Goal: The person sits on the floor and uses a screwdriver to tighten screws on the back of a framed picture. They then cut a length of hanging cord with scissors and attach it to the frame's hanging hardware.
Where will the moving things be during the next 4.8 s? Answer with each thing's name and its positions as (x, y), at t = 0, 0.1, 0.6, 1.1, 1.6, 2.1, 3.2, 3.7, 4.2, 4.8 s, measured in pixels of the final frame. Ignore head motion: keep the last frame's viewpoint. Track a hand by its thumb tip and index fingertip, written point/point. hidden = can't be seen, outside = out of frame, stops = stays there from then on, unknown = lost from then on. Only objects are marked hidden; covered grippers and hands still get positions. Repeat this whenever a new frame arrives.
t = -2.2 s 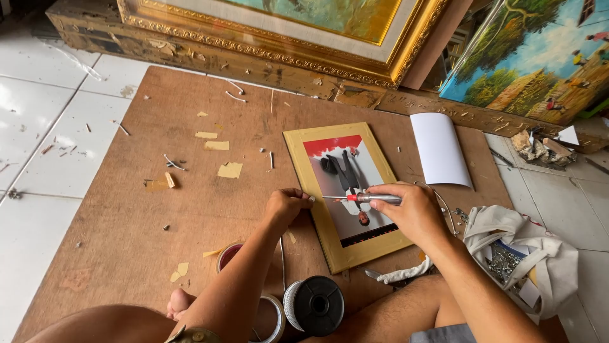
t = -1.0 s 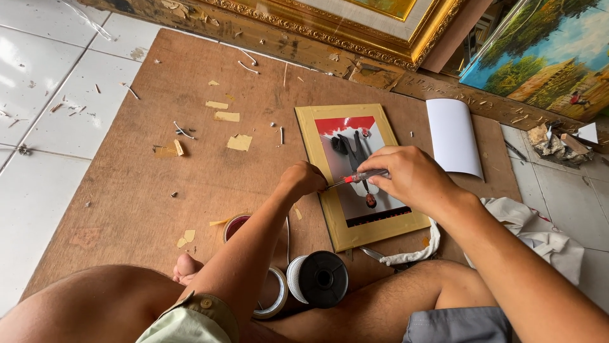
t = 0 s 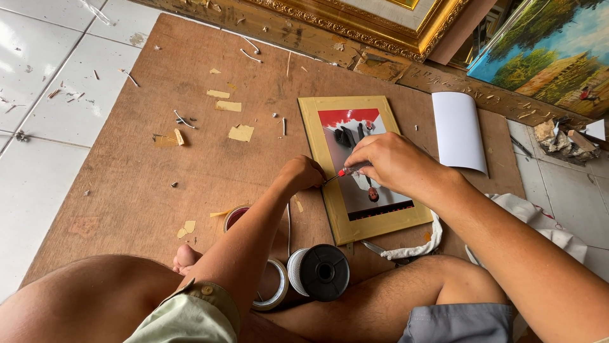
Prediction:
right hand: (362, 171)/(349, 168) (361, 169)/(348, 168) (360, 169)/(347, 169) (357, 169)/(346, 171) (348, 156)/(370, 162) (347, 160)/(368, 166) (348, 175)/(363, 158) (350, 183)/(359, 153) (347, 166)/(352, 148) (366, 187)/(347, 187)

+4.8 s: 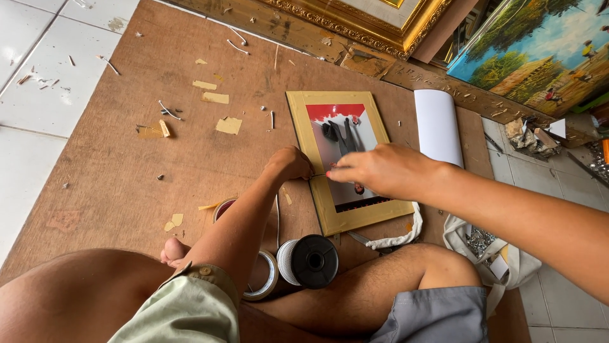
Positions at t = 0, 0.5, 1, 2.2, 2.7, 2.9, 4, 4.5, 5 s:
right hand: (353, 177)/(335, 178) (357, 185)/(336, 175) (348, 178)/(335, 175) (338, 165)/(352, 167) (347, 170)/(351, 152) (361, 175)/(344, 171) (347, 176)/(336, 168) (348, 172)/(339, 165) (339, 172)/(343, 172)

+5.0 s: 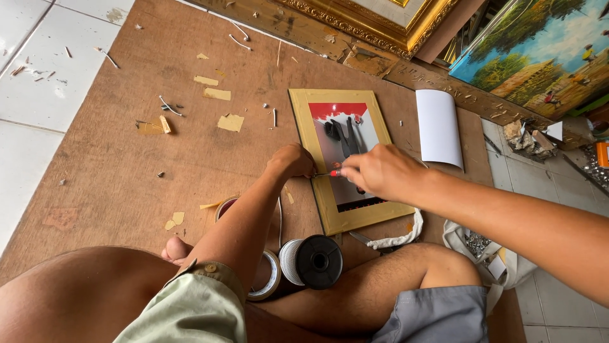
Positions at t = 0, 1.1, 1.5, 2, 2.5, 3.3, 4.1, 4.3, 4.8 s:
right hand: (344, 172)/(348, 172) (351, 165)/(352, 162) (361, 175)/(349, 156) (345, 165)/(342, 168) (337, 157)/(347, 166) (353, 168)/(346, 140) (358, 172)/(344, 171) (354, 165)/(351, 158) (350, 166)/(344, 165)

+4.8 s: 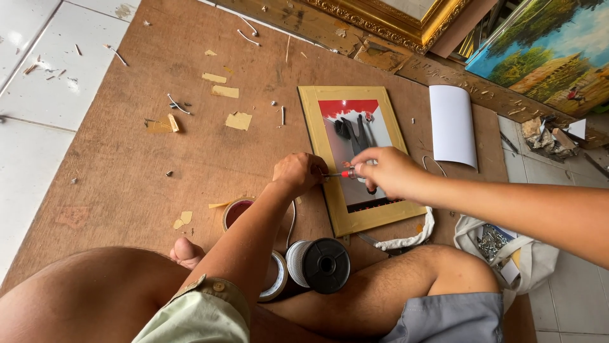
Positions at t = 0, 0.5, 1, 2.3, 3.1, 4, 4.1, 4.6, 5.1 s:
screwdriver with red collar: (351, 173) (347, 175) (352, 174) (348, 168) (353, 174) (356, 175) (357, 176) (352, 170) (397, 179)
left hand: (323, 179)/(325, 172) (322, 178)/(325, 172) (321, 177)/(325, 172) (320, 174)/(327, 171) (318, 177)/(325, 168) (318, 183)/(325, 171) (319, 183)/(325, 170) (321, 181)/(326, 168) (300, 158)/(300, 146)
right hand: (359, 167)/(353, 166) (371, 180)/(351, 178) (376, 177)/(355, 181) (379, 175)/(351, 167) (375, 178)/(358, 182) (365, 177)/(356, 170) (370, 175)/(364, 168) (363, 177)/(348, 169) (390, 187)/(388, 197)

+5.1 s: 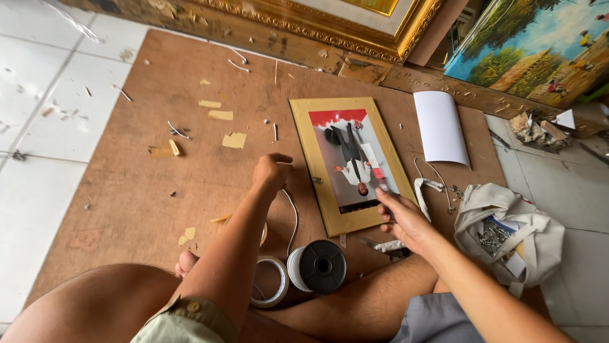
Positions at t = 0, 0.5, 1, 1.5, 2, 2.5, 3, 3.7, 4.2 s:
screwdriver with red collar: (382, 181) (401, 160) (363, 169) (362, 159) (358, 157) (396, 157) (449, 192) (409, 184) (379, 126)
small framed picture of a man: (352, 164) (348, 167) (306, 151) (300, 149) (300, 149) (300, 149) (300, 149) (300, 149) (293, 156)
small metal ring hanger: (317, 180) (308, 181) (255, 128) (251, 125) stops
left hand: (291, 171)/(291, 160) (303, 182)/(290, 174) (253, 130)/(248, 124) (331, 158)/(334, 158) (346, 166)/(337, 154) (341, 180)/(340, 178) (339, 203)/(346, 194) (286, 158)/(285, 156) (249, 171)/(251, 171)
right hand: (375, 190)/(376, 199) (385, 169)/(390, 181) (353, 180)/(347, 189) (348, 173)/(354, 172) (345, 170)/(350, 169) (382, 162)/(384, 177) (437, 204)/(438, 202) (408, 194)/(409, 192) (370, 132)/(373, 145)

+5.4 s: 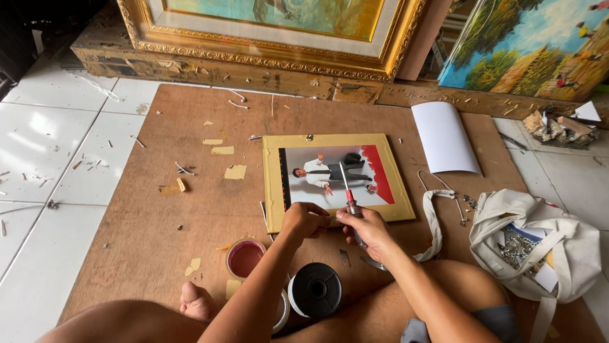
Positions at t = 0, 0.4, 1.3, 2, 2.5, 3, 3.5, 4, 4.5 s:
screwdriver with red collar: (351, 201) (349, 201) (354, 201) (359, 213) stops
right hand: (337, 213)/(340, 213) (335, 214)/(338, 213) (339, 216)/(344, 211) (373, 217)/(363, 204) stops

